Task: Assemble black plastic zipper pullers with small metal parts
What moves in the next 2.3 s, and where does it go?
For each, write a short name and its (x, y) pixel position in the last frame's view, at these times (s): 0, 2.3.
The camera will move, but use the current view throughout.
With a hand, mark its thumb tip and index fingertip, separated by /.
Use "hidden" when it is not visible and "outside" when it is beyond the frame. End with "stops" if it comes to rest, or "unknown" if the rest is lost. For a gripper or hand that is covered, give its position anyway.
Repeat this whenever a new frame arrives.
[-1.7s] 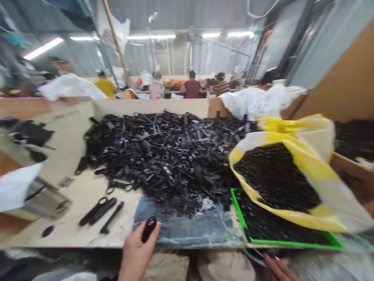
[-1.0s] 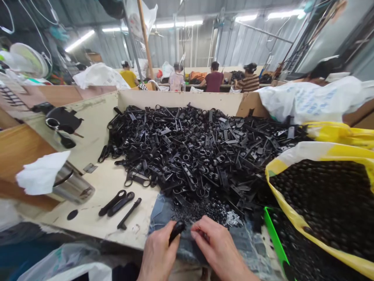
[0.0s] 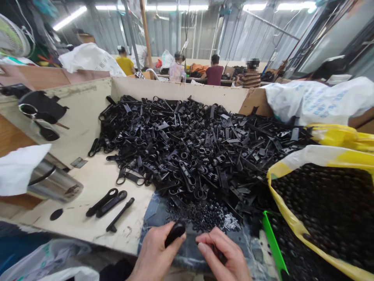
black plastic puller with ring end: (175, 233) (183, 248)
right hand: (201, 242)/(196, 246) (195, 247)/(192, 245)

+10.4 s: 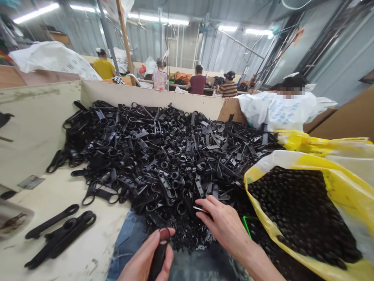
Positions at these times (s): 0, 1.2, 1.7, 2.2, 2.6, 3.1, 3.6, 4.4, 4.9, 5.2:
black plastic puller with ring end: hidden (174, 279) outside outside outside outside outside (162, 269) (153, 269) (154, 267)
small metal-tipped hand tool: (202, 211) hidden hidden hidden hidden hidden (221, 274) (207, 268) (197, 274) (200, 279)
right hand: (202, 213)/(197, 204) (185, 270)/(178, 268) (187, 280)/(176, 278) outside/(168, 272) (164, 277)/(151, 275) outside/(163, 273) (197, 264)/(190, 260) (187, 250)/(183, 261) (177, 264)/(172, 274) (180, 269)/(175, 270)

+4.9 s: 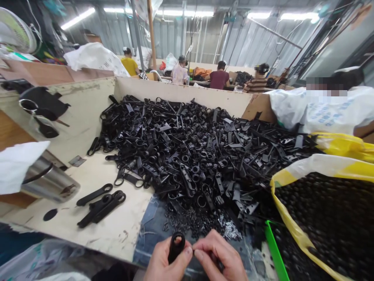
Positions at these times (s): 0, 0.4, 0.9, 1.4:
black plastic puller with ring end: (175, 248) (176, 246) (184, 253) (184, 261)
left hand: (192, 244)/(189, 257) (194, 242)/(189, 252) (199, 245)/(191, 271) (196, 280)/(197, 263)

